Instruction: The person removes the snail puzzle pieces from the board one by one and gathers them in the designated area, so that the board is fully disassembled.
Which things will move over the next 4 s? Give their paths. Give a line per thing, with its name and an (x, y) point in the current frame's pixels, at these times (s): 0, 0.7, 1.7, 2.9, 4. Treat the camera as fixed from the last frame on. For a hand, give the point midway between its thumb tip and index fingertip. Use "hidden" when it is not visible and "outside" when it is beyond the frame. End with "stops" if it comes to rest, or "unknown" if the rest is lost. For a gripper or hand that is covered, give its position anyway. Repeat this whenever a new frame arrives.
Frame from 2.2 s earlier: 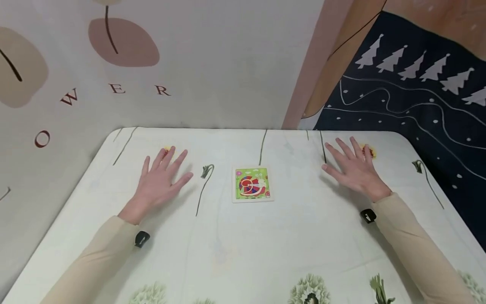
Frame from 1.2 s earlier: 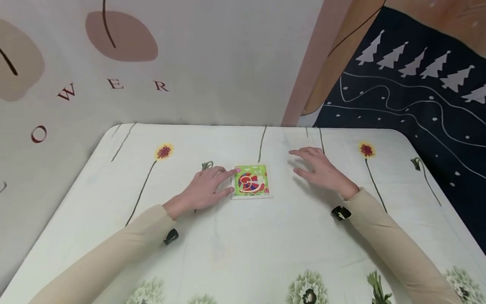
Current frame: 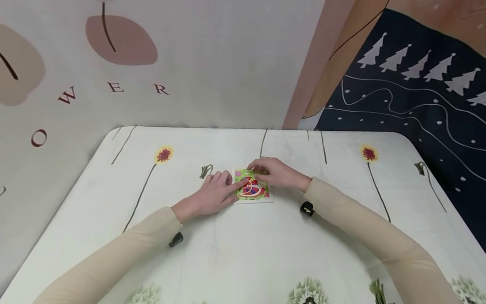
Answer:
green corner puzzle piece with pink flower: (239, 174) (239, 174) (239, 175) (239, 174) (250, 168)
right hand: (244, 174) (232, 174) (232, 173) (234, 171) (243, 164)

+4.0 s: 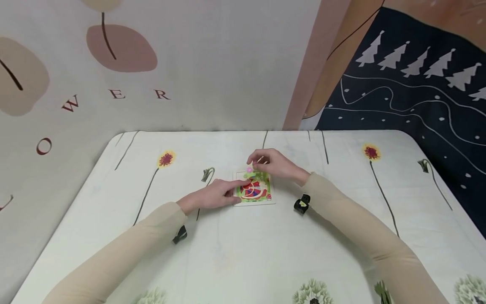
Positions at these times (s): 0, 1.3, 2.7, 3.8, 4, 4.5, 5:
green corner puzzle piece with pink flower: (251, 170) (285, 168) (303, 172) stops
right hand: (244, 166) (279, 160) (295, 167) (297, 161) (293, 161) (276, 165) (253, 172)

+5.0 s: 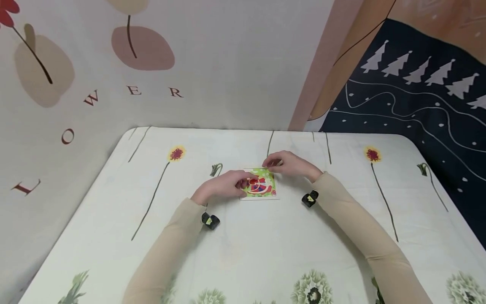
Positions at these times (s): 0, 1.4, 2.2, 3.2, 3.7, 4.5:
green edge puzzle piece with red tab: (258, 172) (258, 173) (258, 171) (276, 166) (293, 166) (316, 166)
right hand: (259, 168) (252, 173) (252, 170) (273, 162) (289, 162) (311, 161)

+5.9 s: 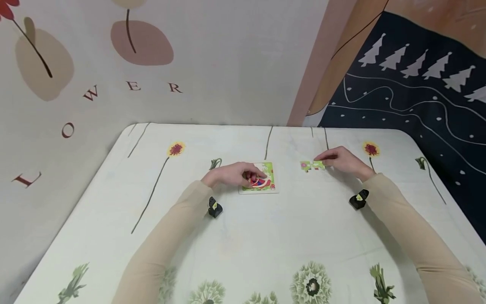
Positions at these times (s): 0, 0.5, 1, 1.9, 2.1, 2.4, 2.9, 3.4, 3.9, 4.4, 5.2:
right hand: (313, 161) (313, 161) (313, 161) (311, 156) (305, 155) (294, 155) (274, 156) (261, 160) (259, 166) (259, 167) (261, 161)

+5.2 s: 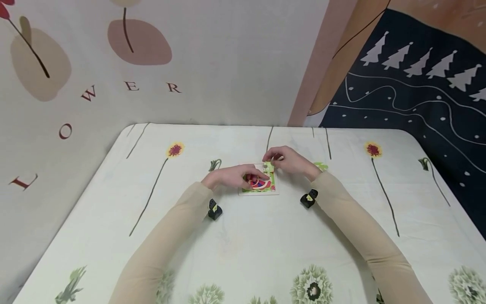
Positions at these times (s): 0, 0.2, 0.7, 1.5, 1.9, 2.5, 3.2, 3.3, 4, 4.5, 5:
green corner puzzle piece with white marks: (268, 167) (269, 167) (282, 162) (309, 164) (321, 164) (331, 165) stops
right hand: (261, 162) (262, 162) (276, 156) (303, 156) (313, 157) (325, 159) (328, 161) (327, 161) (326, 161) (315, 159) (292, 162)

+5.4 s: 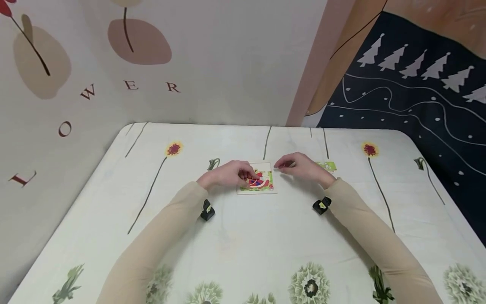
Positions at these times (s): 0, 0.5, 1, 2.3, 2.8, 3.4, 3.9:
puzzle piece with red snail head: (267, 176) (267, 176) (268, 175) (311, 173) (323, 172) (333, 175) (335, 177)
right hand: (272, 169) (264, 173) (264, 172) (310, 168) (322, 166) (330, 169) (333, 173)

